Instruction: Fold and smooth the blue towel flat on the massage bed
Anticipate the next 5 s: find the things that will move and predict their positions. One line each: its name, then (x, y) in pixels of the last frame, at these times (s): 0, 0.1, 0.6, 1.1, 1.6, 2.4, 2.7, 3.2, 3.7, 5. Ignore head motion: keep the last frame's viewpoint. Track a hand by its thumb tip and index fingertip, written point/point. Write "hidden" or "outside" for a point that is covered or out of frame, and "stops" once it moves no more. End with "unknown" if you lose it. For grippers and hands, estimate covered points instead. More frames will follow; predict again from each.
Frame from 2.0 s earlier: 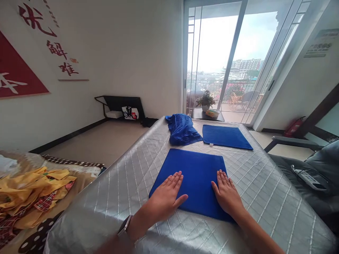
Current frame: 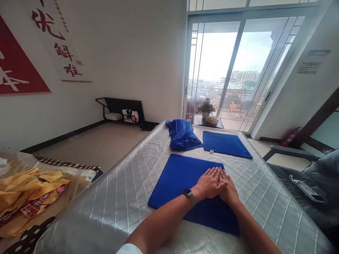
blue towel folded into a square: (195, 188) (195, 188) (195, 188) (195, 188) (195, 188) (195, 188) (195, 188) (196, 187) (196, 184) (233, 192)
left hand: (227, 184)/(221, 170) (225, 184)/(220, 170) (185, 167)/(179, 158) (181, 167)/(175, 158) (191, 168)/(186, 159) (178, 161)/(172, 155) (174, 163)/(170, 157) (162, 216)/(164, 205) (172, 220)/(169, 199) (196, 145)/(195, 146)
right hand: (218, 182)/(217, 171) (218, 181)/(216, 171) (215, 178)/(218, 169) (215, 169)/(217, 163) unknown

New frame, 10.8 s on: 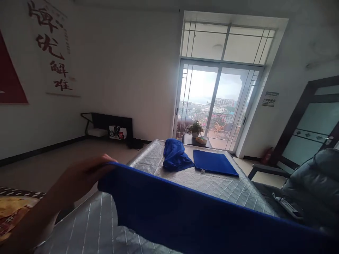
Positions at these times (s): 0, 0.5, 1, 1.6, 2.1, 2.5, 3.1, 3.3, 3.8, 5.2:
long blue towel: (201, 222) (195, 234) (192, 219) (194, 216) stops
left hand: (115, 164)/(116, 170) (145, 177)/(141, 178) (145, 173)/(144, 174) (144, 172)/(145, 170) (178, 182)/(179, 180) (193, 189)/(192, 182) (149, 177)/(146, 171) (149, 177)/(146, 171) (149, 176)/(146, 170) (152, 176)/(148, 169)

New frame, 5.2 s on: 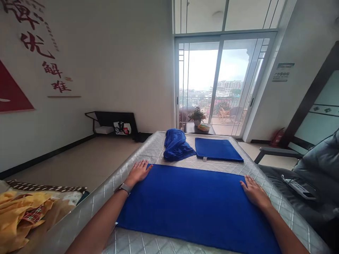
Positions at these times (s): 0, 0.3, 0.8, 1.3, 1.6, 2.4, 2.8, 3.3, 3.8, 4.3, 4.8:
left hand: (152, 166)/(149, 161) (188, 173)/(187, 167) (160, 171)/(158, 164) (150, 169)/(147, 163) stops
right hand: (242, 183)/(246, 176) (242, 183)/(245, 176) (242, 183)/(245, 176) (228, 180)/(227, 172) (186, 178)/(189, 170) (244, 181)/(246, 174) (188, 179)/(193, 170) (223, 181)/(226, 173) (240, 182)/(242, 175) (187, 179)/(192, 171) (237, 183)/(241, 176)

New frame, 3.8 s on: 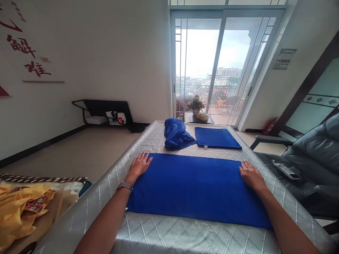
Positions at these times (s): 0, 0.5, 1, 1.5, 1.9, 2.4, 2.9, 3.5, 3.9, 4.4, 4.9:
left hand: (151, 158)/(148, 152) (152, 158)/(148, 152) (151, 158)/(148, 153) (154, 157)/(150, 152) (196, 168)/(195, 161) (152, 158)/(148, 152) (150, 157)/(145, 152) (150, 158)/(145, 152) (148, 157)/(145, 151) (191, 167)/(189, 159) (172, 160)/(168, 154)
right hand: (239, 167)/(240, 161) (190, 166)/(194, 159) (236, 169)/(239, 162) unknown

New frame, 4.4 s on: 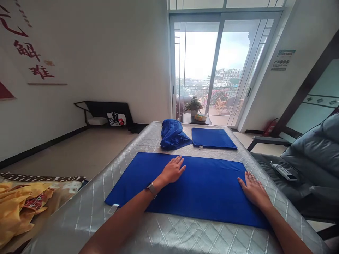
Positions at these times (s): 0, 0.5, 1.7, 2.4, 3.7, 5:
left hand: (184, 166)/(183, 159) (166, 160)/(163, 154) (150, 157)/(146, 152) (167, 160)/(166, 154) (140, 178)/(137, 167) (184, 205)/(187, 184)
right hand: (240, 180)/(246, 173) (240, 180)/(246, 173) (205, 165)/(208, 158) (232, 166)/(236, 161) (204, 174)/(206, 164) (249, 200)/(251, 188)

